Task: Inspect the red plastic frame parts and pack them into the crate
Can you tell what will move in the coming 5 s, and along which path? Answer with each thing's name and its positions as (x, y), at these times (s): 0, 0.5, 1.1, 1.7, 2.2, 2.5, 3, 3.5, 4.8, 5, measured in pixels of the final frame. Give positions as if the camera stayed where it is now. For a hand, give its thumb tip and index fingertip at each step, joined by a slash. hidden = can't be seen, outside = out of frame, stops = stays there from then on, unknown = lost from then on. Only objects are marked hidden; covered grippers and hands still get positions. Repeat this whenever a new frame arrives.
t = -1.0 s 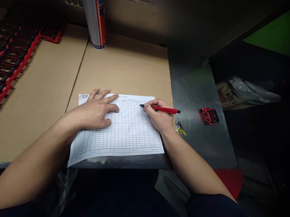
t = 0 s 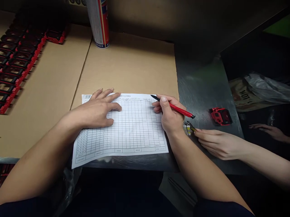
red pen: (173, 107) (165, 107) (159, 103) (155, 105) (156, 105) (155, 104) (145, 115) (140, 124) (107, 136) (105, 141)
white printed paper form: (121, 126) (121, 126) (124, 120) (125, 121) (126, 121) (125, 120) (125, 122) (129, 121) (132, 122) (132, 121)
left hand: (111, 120)/(120, 111) (112, 119)/(113, 94) (116, 115)/(110, 88) (106, 115)/(104, 87) (106, 115)/(103, 87) (106, 115)/(104, 86) (108, 110)/(109, 89) (113, 99)/(108, 98) (117, 92)/(113, 92) (117, 94)/(111, 93)
right hand: (162, 96)/(157, 96) (151, 104)/(153, 93) (139, 114)/(159, 89) (138, 116)/(155, 91) (138, 116)/(156, 91) (138, 116)/(156, 91) (131, 129)/(146, 98) (129, 139)/(139, 109) (108, 145)/(104, 127) (109, 150)/(101, 131)

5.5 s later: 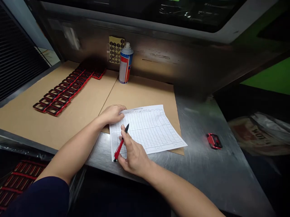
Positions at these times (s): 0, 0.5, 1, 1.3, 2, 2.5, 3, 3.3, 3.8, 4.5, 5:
red pen: (121, 143) (122, 142) (124, 140) (125, 138) (122, 141) stops
white printed paper form: (144, 131) (145, 130) (148, 133) (147, 132) (147, 136) (147, 136) (146, 136) (146, 135) (146, 136) (150, 141) (147, 143)
left hand: (121, 114)/(127, 112) (123, 110)/(128, 109) (125, 110)/(128, 108) (120, 106)/(121, 99) (125, 108)/(126, 107) (125, 108)/(125, 108) (124, 109)/(126, 108) (124, 109)/(126, 107) (124, 110)/(127, 108) (122, 111)/(130, 110) (122, 112)/(130, 110)
right hand: (121, 152)/(123, 131) (120, 152)/(123, 131) (120, 151)/(126, 127) (120, 150)/(127, 124) (117, 151)/(124, 126) (117, 151)/(123, 127) (117, 150)/(123, 127) (117, 151)/(123, 127) (117, 151)/(123, 127) (119, 151)/(121, 130) (119, 150)/(122, 129)

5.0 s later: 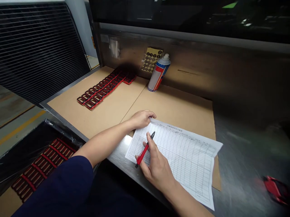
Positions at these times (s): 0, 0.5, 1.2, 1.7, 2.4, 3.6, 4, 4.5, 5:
red pen: (145, 149) (144, 149) (144, 148) (144, 148) (144, 149) (154, 168) (152, 168) stops
white printed paper form: (173, 158) (172, 153) (170, 151) (170, 151) (172, 153) (171, 152) stops
right hand: (139, 155)/(148, 135) (138, 155)/(148, 135) (138, 156)/(148, 134) (138, 156)/(147, 134) (138, 156)/(147, 135) (144, 155)/(140, 151) stops

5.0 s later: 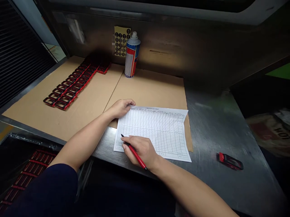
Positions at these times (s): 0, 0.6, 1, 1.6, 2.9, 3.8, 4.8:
red pen: (134, 153) (133, 151) (133, 151) (131, 145) (129, 142) (128, 143) (129, 141)
left hand: (129, 107)/(135, 106) (129, 107)/(135, 106) (129, 107)/(135, 106) (129, 107)/(134, 106) (130, 106)/(134, 106) (130, 107)/(134, 106) (126, 111)/(133, 112)
right hand: (124, 144)/(121, 141) (124, 144)/(121, 141) (125, 144)/(121, 139) (125, 143)/(122, 130) (123, 147)/(123, 126) (122, 150)/(121, 127) (124, 147)/(125, 124)

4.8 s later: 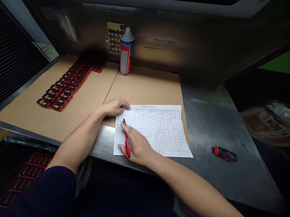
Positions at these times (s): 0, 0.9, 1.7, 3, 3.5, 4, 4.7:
red pen: (126, 139) (133, 133) (142, 103) (138, 142) (141, 144) (145, 146) (144, 130)
white printed paper form: (151, 130) (153, 128) (144, 131) (149, 133) stops
left hand: (122, 109)/(129, 110) (124, 124)/(129, 110) (123, 126)/(130, 110) (126, 129)/(129, 110) stops
right hand: (121, 145)/(121, 123) (125, 137)/(130, 116) (136, 101)/(136, 96) (128, 132)/(123, 132) unknown

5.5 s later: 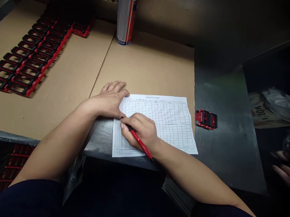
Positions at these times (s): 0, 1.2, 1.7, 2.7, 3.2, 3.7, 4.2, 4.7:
red pen: (137, 139) (133, 124) (136, 141) (133, 138) (133, 134) (150, 109) (148, 109) (147, 109)
right hand: (124, 123)/(121, 124) (126, 118)/(123, 112) (122, 130)/(118, 126) (122, 126)/(121, 121) (123, 128)/(123, 115) (134, 100)/(136, 103) (133, 103)/(134, 105) (132, 103)/(133, 105)

